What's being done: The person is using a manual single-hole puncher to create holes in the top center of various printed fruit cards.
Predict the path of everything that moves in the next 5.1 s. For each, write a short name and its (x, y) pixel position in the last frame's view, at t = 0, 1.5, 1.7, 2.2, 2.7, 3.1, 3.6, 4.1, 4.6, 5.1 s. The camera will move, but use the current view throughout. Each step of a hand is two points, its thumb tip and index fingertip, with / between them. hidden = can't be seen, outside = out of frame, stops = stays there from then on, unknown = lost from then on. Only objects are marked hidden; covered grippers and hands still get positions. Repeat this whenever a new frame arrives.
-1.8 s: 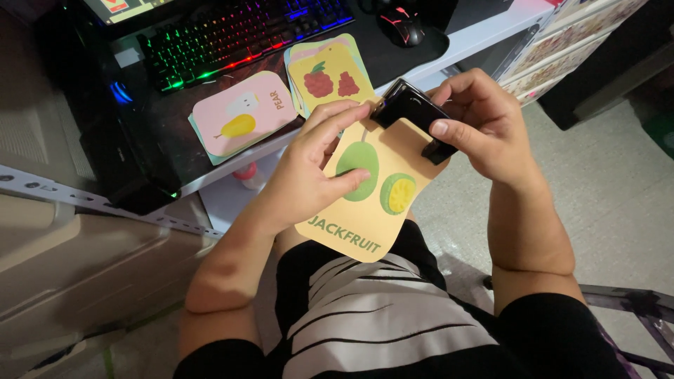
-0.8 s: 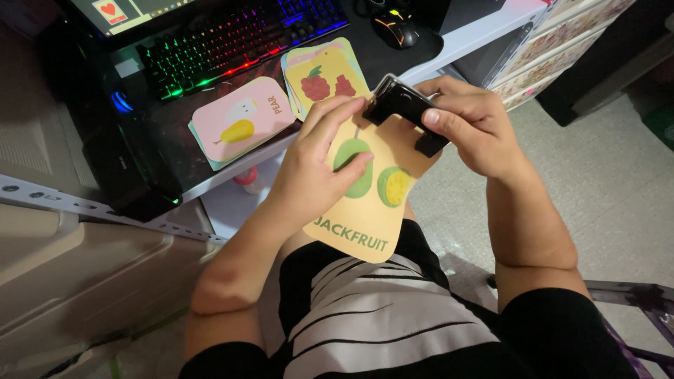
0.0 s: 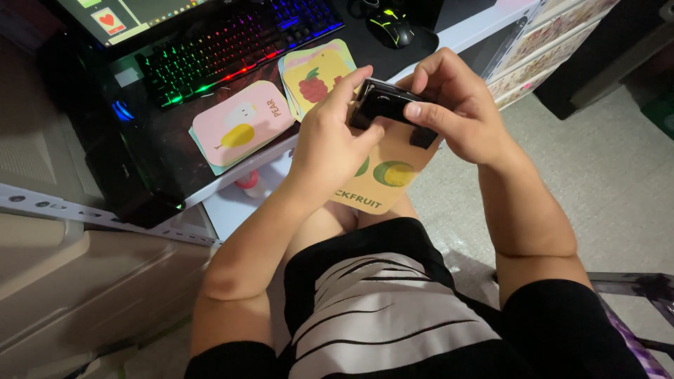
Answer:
black hole puncher: (394, 108) (415, 99) (415, 92) (408, 68) (381, 70) (365, 69) stops
orange jackfruit card: (381, 166) (327, 97) (327, 84) (317, 96) stops
pink pear card: (242, 123) (242, 123) (242, 123) (242, 123) (242, 123) (242, 123) (234, 130) (227, 131) (228, 130) (233, 124)
left hand: (382, 125)/(370, 70) (317, 92)/(286, 58) (306, 85)/(284, 40) (465, 220)/(471, 206) (462, 213)/(456, 212) (243, 137)/(226, 119) (214, 148)/(189, 131) (205, 147)/(177, 127) (208, 145)/(179, 125) (217, 143)/(189, 121)
right hand: (408, 109)/(420, 90) (422, 99)/(423, 103) (415, 95)/(425, 94) (400, 73)/(415, 67) (380, 69)/(393, 63) (411, 99)/(420, 86) (409, 188)/(400, 202) (395, 174)/(395, 182) (402, 179)/(400, 186) (413, 162)/(412, 165)

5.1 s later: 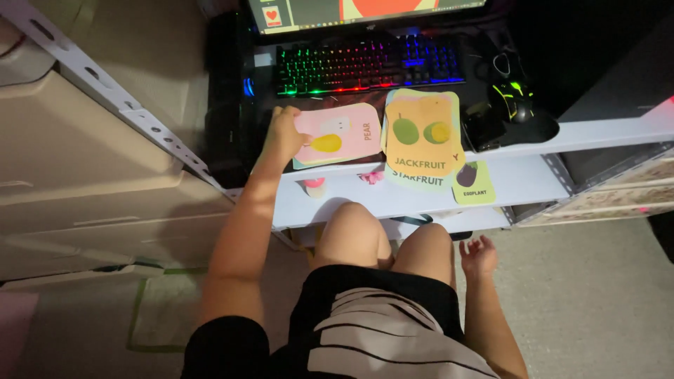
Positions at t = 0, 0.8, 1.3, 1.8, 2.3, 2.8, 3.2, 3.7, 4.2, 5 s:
pink pear card: (335, 133) (379, 233) (400, 251) (398, 261) (403, 262) (407, 262) (404, 262) (392, 261) (399, 260) (394, 258)
left hand: (313, 141)/(299, 114) (350, 179)/(358, 170) (392, 197)/(398, 177) (398, 239)/(396, 219) (400, 238)/(400, 218) (401, 234)/(403, 216) (401, 233)/(405, 218) (395, 228)/(401, 215) (402, 237)/(394, 220) (397, 234)/(391, 234)
right hand: (483, 236)/(481, 238) (483, 218)/(437, 191) (394, 257)/(388, 232) (414, 258)/(412, 231) (414, 244)/(418, 225) (419, 241)/(422, 221) (414, 242)/(419, 223) (433, 234)/(437, 233) (440, 226)/(444, 226) (438, 225)/(443, 226)

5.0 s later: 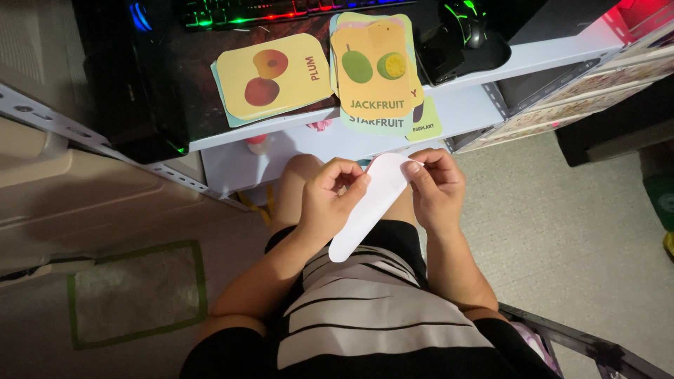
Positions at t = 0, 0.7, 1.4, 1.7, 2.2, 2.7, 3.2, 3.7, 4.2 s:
black hole puncher: (439, 56) (439, 56) (439, 56) (439, 56) (448, 58) (439, 107) (421, 150) (433, 151) (468, 144)
pink pear card: (370, 203) (369, 203) (368, 203) (370, 204) (348, 177) (367, 193) (360, 201) (368, 201) (391, 191)
left hand: (366, 177)/(361, 178) (368, 173)/(367, 161) (362, 175)/(358, 173) (355, 183)/(355, 170) (329, 169)/(341, 139) (363, 187)/(380, 155) (360, 184)/(379, 146) (369, 180)/(389, 136) (391, 173)/(402, 131)
right hand: (407, 161)/(412, 161) (404, 164)/(410, 165) (406, 166)/(399, 170) (402, 148)/(390, 162) (446, 53)/(452, 56) (439, 130)/(452, 114) (430, 161)/(442, 140) (445, 159)/(457, 134) (484, 150)/(467, 171)

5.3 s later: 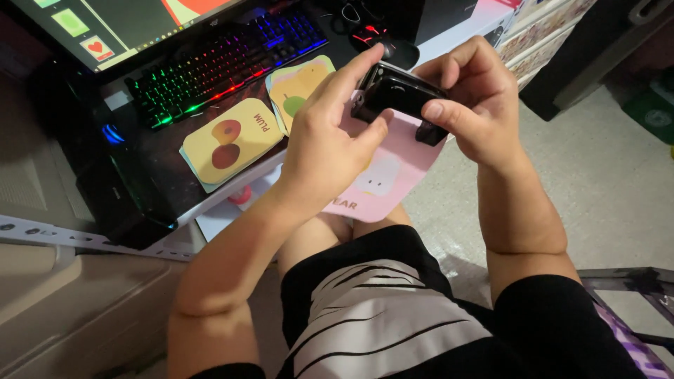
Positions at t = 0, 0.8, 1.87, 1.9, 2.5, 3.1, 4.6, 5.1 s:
black hole puncher: (401, 99) (408, 98) (404, 100) (404, 100) (402, 99) (379, 118) (365, 60) (347, 64)
pink pear card: (381, 163) (383, 164) (367, 159) (367, 158) (367, 158) (367, 168) (329, 119) (308, 106)
left hand: (387, 112)/(379, 49) (382, 115)/(368, 55) (343, 93)/(342, 101) (343, 93)/(342, 101) (341, 98)/(341, 97) (354, 135)/(339, 92) (301, 124)/(294, 100) (248, 118)/(245, 116)
right hand: (426, 106)/(451, 82) (391, 117)/(415, 63) (392, 115)/(401, 67) (392, 115)/(400, 67) (391, 113)/(398, 69) (367, 135)/(369, 92) (376, 52)/(377, 50) (350, 75)/(373, 43)

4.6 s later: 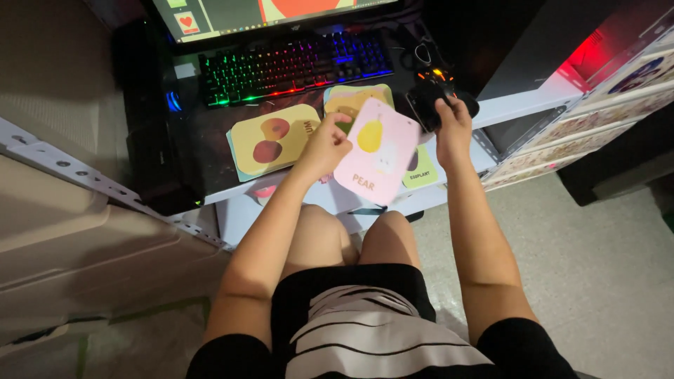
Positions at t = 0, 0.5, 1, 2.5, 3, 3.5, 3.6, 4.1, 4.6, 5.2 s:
black hole puncher: (429, 105) (410, 104) (413, 113) stops
pink pear card: (377, 151) (362, 132) stops
yellow plum card: (275, 139) (275, 139) (271, 145) (356, 255) (360, 247) (359, 247) (360, 250) (366, 249) stops
left hand: (349, 146)/(349, 122) (300, 126)/(298, 123) (253, 150)/(229, 128) (350, 231)/(339, 200) (348, 225)/(344, 212) (346, 221)/(345, 212) (348, 221)/(344, 211) (351, 225)/(349, 214) (354, 225)/(353, 213) (356, 226)/(355, 217)
right hand: (440, 100)/(441, 98) (407, 112)/(440, 91) (404, 119)/(435, 99) (353, 255)/(352, 239) (348, 249)/(363, 213) (350, 250)/(365, 212) (355, 247)/(369, 214) (393, 212)/(381, 210) (398, 211)/(378, 210) (396, 210)/(375, 212)

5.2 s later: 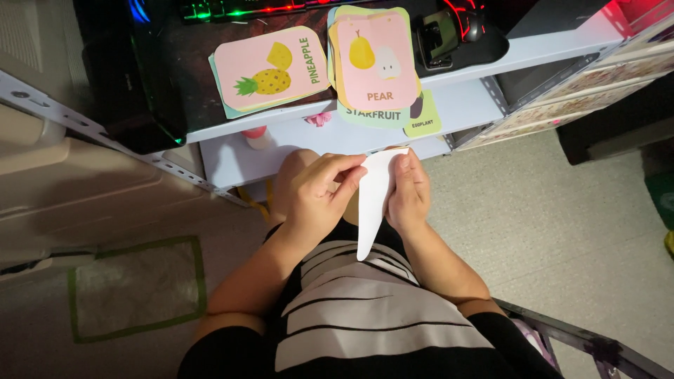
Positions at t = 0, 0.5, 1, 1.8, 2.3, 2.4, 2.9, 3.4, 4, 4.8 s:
black hole puncher: (435, 40) (435, 40) (435, 40) (450, 57) (409, 111) (407, 117) (403, 135) (392, 145) (382, 144) (391, 121)
yellow plum card: (376, 198) (373, 202) (363, 178) (354, 174) (335, 192) (334, 194) (327, 193) (323, 202) stops
left hand: (364, 168)/(365, 158) (361, 168)/(360, 163) (345, 160)/(331, 130) (348, 161)/(360, 126) (339, 165)/(363, 130) (338, 163)/(361, 127) (331, 157)/(352, 116) (332, 159)/(355, 119) (331, 159)/(351, 114) (325, 163)/(347, 118)
right hand: (406, 153)/(382, 155) (402, 154)/(382, 156) (430, 110)/(419, 99) (449, 86)/(464, 64) (416, 138)/(429, 111) (419, 140)/(433, 113) (415, 158)/(427, 130) (404, 170)/(404, 144) (392, 168)/(397, 141) (404, 140)/(414, 124)

